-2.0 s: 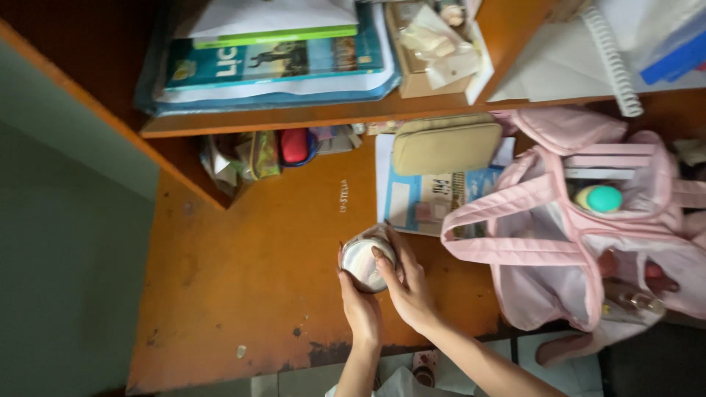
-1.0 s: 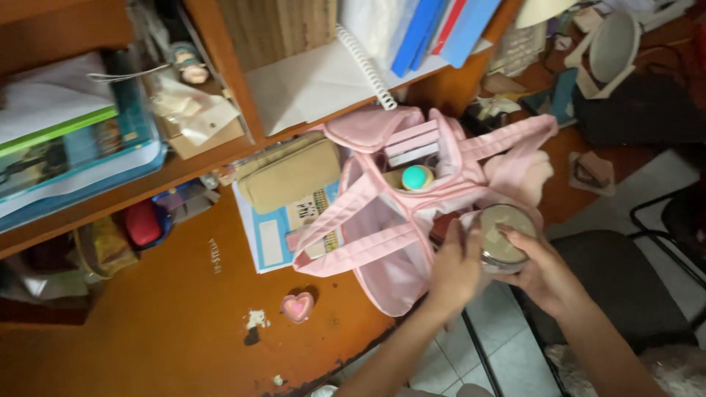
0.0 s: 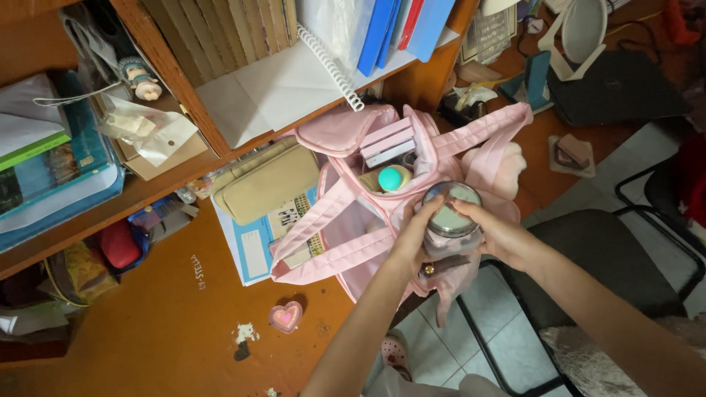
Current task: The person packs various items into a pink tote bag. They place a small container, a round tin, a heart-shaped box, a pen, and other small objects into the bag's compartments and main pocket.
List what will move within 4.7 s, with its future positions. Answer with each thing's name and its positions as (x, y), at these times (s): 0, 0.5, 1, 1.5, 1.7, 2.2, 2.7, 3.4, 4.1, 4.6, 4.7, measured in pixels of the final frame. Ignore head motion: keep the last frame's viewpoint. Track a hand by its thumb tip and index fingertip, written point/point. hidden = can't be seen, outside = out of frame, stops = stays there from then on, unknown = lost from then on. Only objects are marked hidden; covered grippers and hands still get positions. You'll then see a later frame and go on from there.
round silver-lidded tin: (451, 217) (450, 230) (457, 224) (477, 203) (478, 203) (479, 201) (483, 201) (456, 218) (470, 209) (455, 226) (454, 228)
left hand: (445, 188)/(421, 195) (442, 197)/(432, 205) (413, 204)/(432, 225) (435, 236)/(424, 219) (435, 240)/(424, 220) (438, 241)/(420, 216) (451, 262)/(417, 223) (428, 221)/(426, 216) (438, 225)/(429, 228) (429, 217)/(440, 224) (427, 220)/(436, 227)
right hand: (445, 196)/(464, 203) (438, 273)/(433, 192) (444, 259)/(446, 199) (463, 231)/(479, 186) (466, 230)/(476, 194) (470, 225)/(482, 181) (475, 224)/(483, 183) (440, 254)/(445, 197) (457, 234)/(459, 198) (444, 253)/(446, 208) (440, 257)/(441, 212)

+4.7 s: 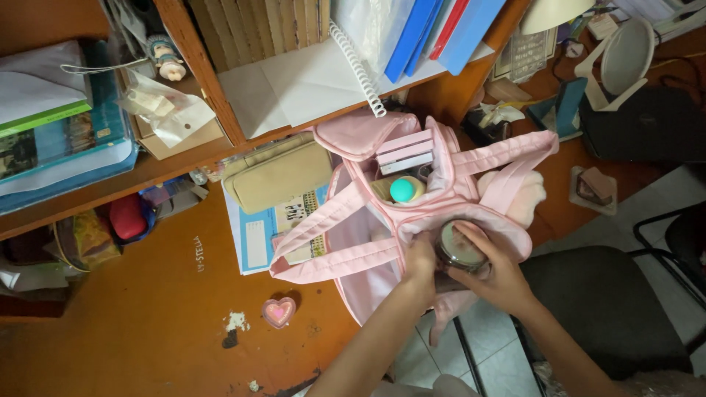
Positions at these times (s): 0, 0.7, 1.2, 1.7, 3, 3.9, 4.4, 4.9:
round silver-lidded tin: (463, 246) (446, 242) (447, 244) (452, 238) (452, 249) stops
small pale square case: hidden hidden hidden hidden (293, 241) (304, 233) (329, 225) (348, 218)
left hand: (436, 233)/(444, 241) (402, 270)/(381, 258) (420, 268)/(411, 273) (427, 260)/(419, 264) (270, 270)/(259, 251) (326, 241)/(316, 212) (360, 206)/(366, 174) (371, 232)/(376, 215)
right hand: (444, 273)/(452, 227) (438, 268)/(444, 223) (447, 268)/(453, 227) (450, 264)/(453, 231) (352, 302)/(328, 266) (462, 211)/(462, 209) (467, 209)/(461, 204) (458, 201)/(453, 201)

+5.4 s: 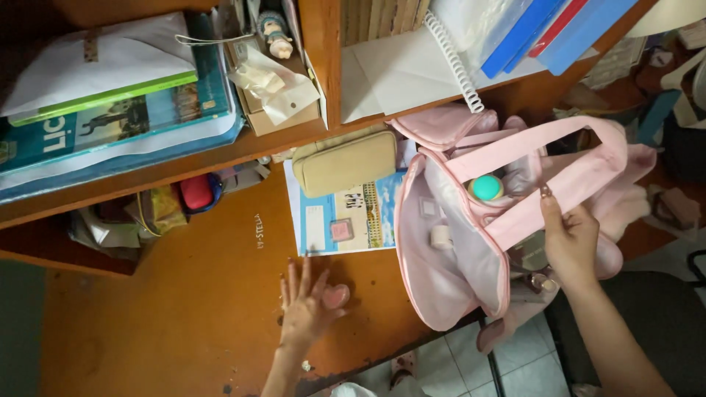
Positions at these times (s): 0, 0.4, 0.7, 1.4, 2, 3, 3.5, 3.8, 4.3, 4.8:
pink heart-shaped box: (335, 296) (336, 296) (360, 280) (411, 266) (445, 257) stops
left hand: (347, 312)/(329, 263) (350, 310)/(335, 282) (373, 295)/(350, 266) (458, 278)/(444, 247) (356, 240)/(340, 215) (437, 201)/(422, 189) (423, 193)/(422, 184) (476, 168)/(476, 163) (701, 223)/(699, 222) (687, 220)/(687, 220)
right hand: (548, 198)/(542, 212) (551, 200)/(547, 221) (549, 198)/(546, 219) (550, 200)/(538, 211) (548, 197)/(537, 209) (561, 202)/(549, 203) (591, 228)/(570, 223) (702, 216)/(677, 217) (668, 218)/outside (656, 195)/(705, 190)

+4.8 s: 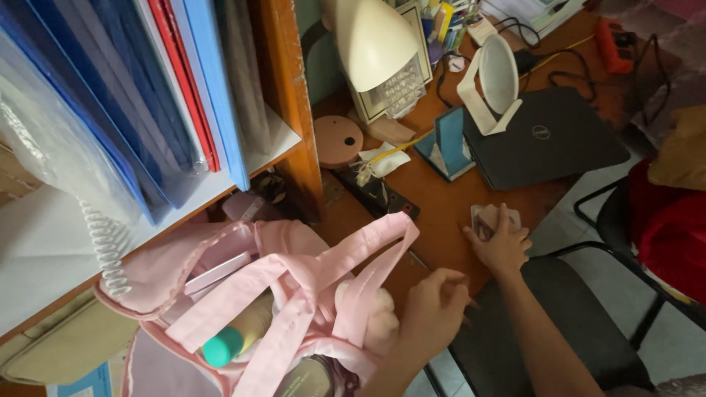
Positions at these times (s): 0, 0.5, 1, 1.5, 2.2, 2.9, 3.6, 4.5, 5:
clear square eyeshadow palette: (495, 224) (496, 226) (499, 224) (459, 293) outside outside outside outside outside
pinkish-brown rectangular compact: (492, 217) (492, 218) (507, 218) (474, 297) outside outside outside outside outside
dark patterned compact: (485, 229) (486, 229) (500, 227) (469, 331) outside outside outside outside outside
left hand: (463, 288)/(468, 282) (460, 282)/(462, 278) (452, 277)/(451, 264) (463, 317)/(455, 282) outside outside outside outside outside
right hand: (464, 227)/(507, 205) (473, 231)/(508, 208) (489, 230)/(520, 206) (460, 334)/(478, 258) outside outside outside outside outside

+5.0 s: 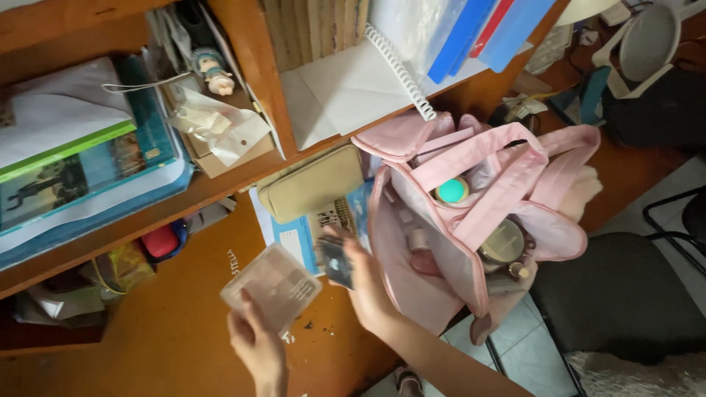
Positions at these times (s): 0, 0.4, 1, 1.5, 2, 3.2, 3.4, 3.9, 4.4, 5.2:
clear square eyeshadow palette: (271, 290) (276, 298) (329, 282) (496, 289) (550, 272) (492, 245) (488, 243) (482, 236) (477, 244) (474, 259)
pinkish-brown rectangular compact: (338, 256) (314, 237) (320, 235) stops
dark patterned compact: (334, 262) (339, 255) (344, 246) (348, 240) stops
pink tote bag: (460, 222) (460, 222) (460, 222) (460, 222) (460, 222) (467, 212) (467, 210) (470, 205) (471, 210) (465, 215)
left hand: (247, 299)/(259, 303) (244, 305)/(262, 319) (308, 276)/(310, 267) (468, 262)/(457, 270) (471, 266)/(445, 256) (464, 246)/(453, 266) (463, 244)/(454, 265) (467, 235)/(453, 260) (462, 247)/(448, 265) (354, 237)/(344, 223)
right hand: (348, 244)/(328, 227) (298, 255)/(307, 222) (358, 245)/(342, 229) (508, 303)/(490, 293) (562, 290)/(551, 275) (501, 264)/(501, 247) (496, 258)/(501, 249) (505, 260)/(495, 242) (478, 258)/(466, 237) (513, 258)/(516, 263)

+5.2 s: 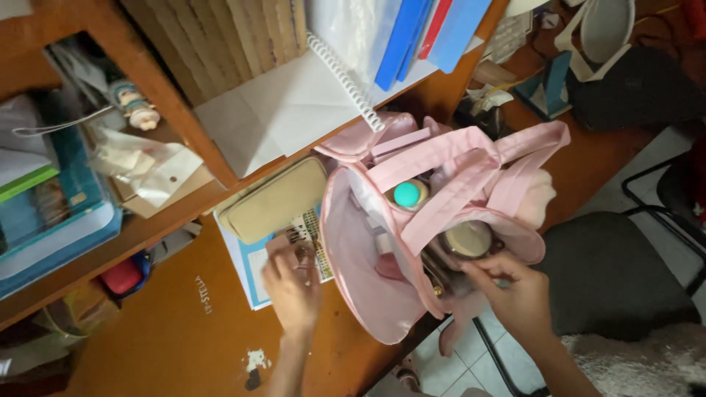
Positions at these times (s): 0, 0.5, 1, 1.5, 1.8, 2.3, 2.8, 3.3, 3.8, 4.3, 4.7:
pinkish-brown rectangular compact: (281, 249) (284, 259) (332, 301) (405, 290) (380, 280) (392, 272) (394, 272) (384, 266) (484, 303) (464, 272) (460, 271)
dark patterned compact: (301, 259) (302, 266) (354, 324) (454, 303) (450, 263) (434, 260) stops
left hand: (309, 258)/(296, 244) (310, 271)/(300, 257) (360, 329)/(352, 310) (403, 313)/(418, 299) (393, 287)/(385, 268) (416, 267)/(408, 278) (414, 267)/(413, 277) (388, 283)/(397, 267) (484, 333)/(469, 295) (426, 279)/(410, 298) (427, 278)/(416, 295)
right hand: (469, 268)/(473, 273) (478, 294)/(470, 305) (427, 321)/(407, 311) (472, 313)/(449, 306) (463, 278)/(472, 269) (435, 266)/(432, 250) (435, 267)/(430, 251) (487, 262)/(478, 259) (508, 304)/(497, 300) (482, 278)/(468, 270) (480, 286)/(461, 270)

